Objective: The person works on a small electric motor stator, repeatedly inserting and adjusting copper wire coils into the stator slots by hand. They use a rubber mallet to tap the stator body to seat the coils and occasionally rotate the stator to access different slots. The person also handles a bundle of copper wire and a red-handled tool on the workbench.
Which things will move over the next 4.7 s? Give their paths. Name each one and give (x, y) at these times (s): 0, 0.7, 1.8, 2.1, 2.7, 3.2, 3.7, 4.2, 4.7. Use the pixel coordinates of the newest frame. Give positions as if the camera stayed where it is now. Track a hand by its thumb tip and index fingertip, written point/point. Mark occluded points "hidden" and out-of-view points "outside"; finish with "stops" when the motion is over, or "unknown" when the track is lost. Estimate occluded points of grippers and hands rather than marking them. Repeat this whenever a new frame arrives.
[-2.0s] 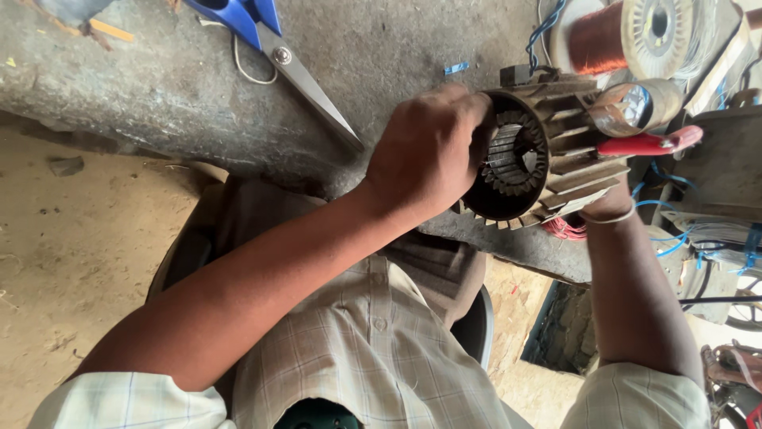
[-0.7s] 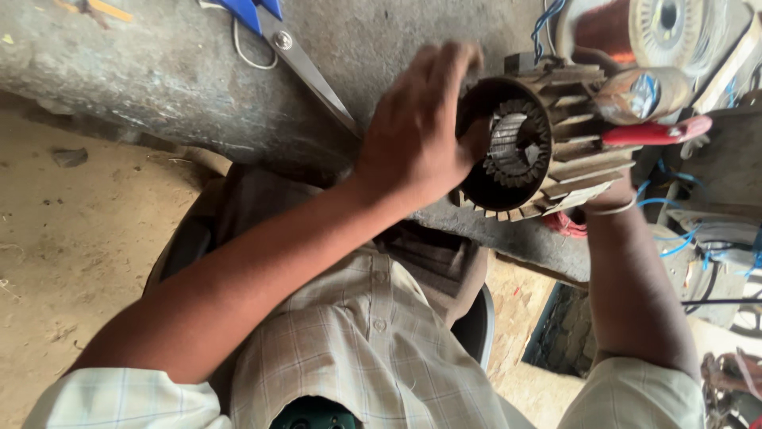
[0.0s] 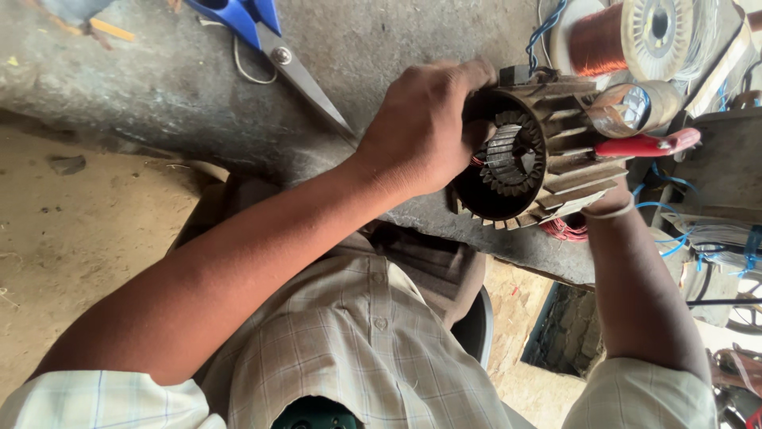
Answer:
finned motor stator with red handle: (548, 151) (546, 148) (548, 148) (555, 148) (541, 159) (545, 158) (545, 158) (545, 158) (436, 104)
left hand: (481, 123)/(486, 80) (471, 103)/(483, 87) (478, 120)/(491, 76) (478, 144)/(484, 88) (456, 171)/(430, 158) (418, 100)/(417, 96) (556, 390)/(570, 387) (630, 301)/(664, 249) (497, 229)/(492, 210)
right hand: (575, 154)/(559, 124) (595, 140)/(566, 141) (596, 109)/(589, 115) (612, 108)/(596, 116) (570, 166)/(556, 139) (628, 174)/(657, 139) (492, 273)/(533, 273) (431, 264)/(446, 266) (421, 266)/(433, 263)

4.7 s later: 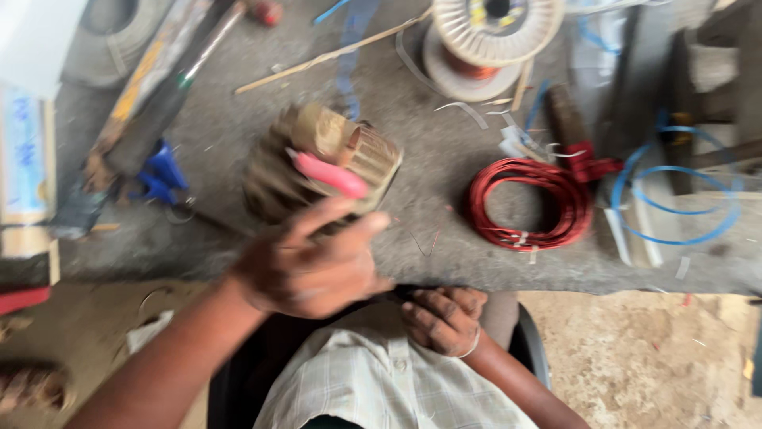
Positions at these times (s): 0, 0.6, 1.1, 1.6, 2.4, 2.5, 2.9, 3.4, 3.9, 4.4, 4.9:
finned motor stator with red handle: (321, 173) (302, 156) (316, 171) (329, 171) (325, 171) (325, 172) (327, 171) (322, 173) (315, 165) (364, 194) (426, 187)
left hand: (389, 270)/(373, 253) (290, 203)/(223, 163) (326, 257)/(252, 191) (315, 272)/(253, 203) (303, 267)/(246, 203) (302, 268)/(247, 204) (285, 269)/(239, 206) (196, 205)/(199, 179) (189, 155)/(258, 151) (278, 232)/(298, 222) (321, 199)/(319, 205)
right hand: (407, 309)/(409, 305) (410, 300)/(412, 300) (379, 247)/(374, 220) (378, 213)/(377, 202) (346, 233)/(333, 190) (347, 232)/(332, 193) (369, 239)/(351, 216) (376, 244)/(384, 236) (361, 223)/(371, 224) (379, 213)/(378, 143) (485, 223)/(466, 185)

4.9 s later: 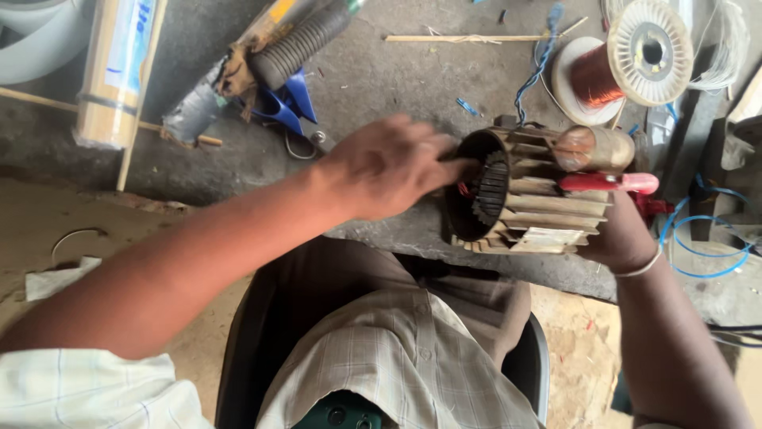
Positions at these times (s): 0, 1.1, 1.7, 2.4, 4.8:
finned motor stator with red handle: (532, 191) (538, 226) (540, 205) (531, 186) hidden
left hand: (454, 176)/(438, 181) (452, 202)/(461, 203) (464, 194)/(468, 194) (447, 165)/(435, 178) unknown
right hand: (549, 233)/(547, 197) (582, 256)/(579, 222) (565, 244)/(557, 201) (536, 230)/(523, 210) (431, 156)/(456, 103)

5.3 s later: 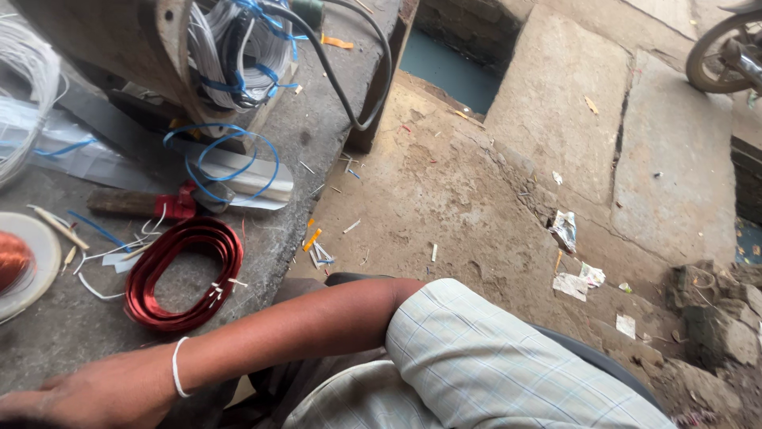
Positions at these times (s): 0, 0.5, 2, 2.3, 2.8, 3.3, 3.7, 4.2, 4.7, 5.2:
finned motor stator with red handle: hidden outside (92, 285) (91, 282) (87, 290) (88, 285) (87, 295) (86, 297) (92, 333) (74, 405)
right hand: outside (163, 352)/(164, 347) (65, 267)/(49, 284) (66, 268)/(47, 281) (59, 277)/(41, 288) (63, 268)/(44, 281) (63, 285)/(51, 293) (75, 282)/(58, 291) (77, 330)/(53, 339) (62, 399)/outside

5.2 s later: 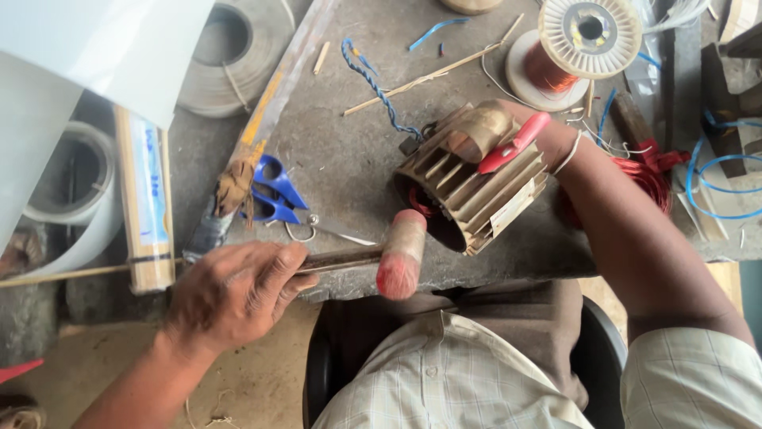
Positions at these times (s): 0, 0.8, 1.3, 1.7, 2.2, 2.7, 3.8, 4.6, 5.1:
finned motor stator with red handle: (474, 179) (481, 224) (476, 221) (474, 218) (476, 216) (475, 214) (474, 207) (483, 211) (484, 212)
red-tipped mallet with black grip: (319, 262) (353, 341) (385, 375) (384, 350) (394, 332) (386, 321) (378, 326) (281, 201) (281, 201)
left hand: (313, 279)/(298, 250) (351, 351)/(332, 326) (374, 365)/(363, 344) (384, 353)/(364, 329) (395, 345)/(376, 322) (390, 339)/(376, 322) (374, 326)/(354, 307) (398, 273)/(399, 276) (432, 260)/(424, 264)
right hand: (479, 170)/(453, 140) (491, 238)/(443, 205) (481, 234)/(436, 204) (478, 222)/(422, 180) (477, 217)/(428, 183) (476, 209)/(432, 182) (491, 200)/(446, 164) (487, 214)/(442, 180) (485, 216)/(445, 190)

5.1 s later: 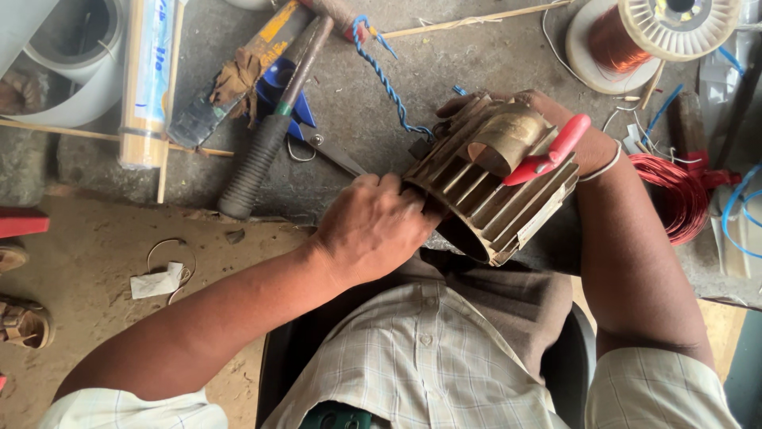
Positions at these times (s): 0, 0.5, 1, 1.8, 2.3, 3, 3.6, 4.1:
finned motor stator with red handle: (494, 179) (493, 179) (489, 185) (502, 182) (502, 182) (387, 152) (368, 145) (372, 147)
red-tipped mallet with black grip: (283, 108) (283, 108) (283, 108) (286, 27) (555, 282) (500, 263) (490, 269) (491, 266)
left hand: (426, 217)/(417, 220) (427, 221)/(432, 203) (411, 195)/(395, 145) (302, 28)/outside (584, 192)/(565, 146) (344, 119)/(342, 105) (307, 78)/(328, 100) (314, 85)/(331, 100)
right hand: (493, 180)/(458, 143) (593, 83)/(559, 46) (561, 140)/(552, 95) (677, 214)/(633, 182) (548, 335)/(559, 270) (504, 304)/(495, 272) (502, 304)/(494, 283) (497, 304)/(486, 283)

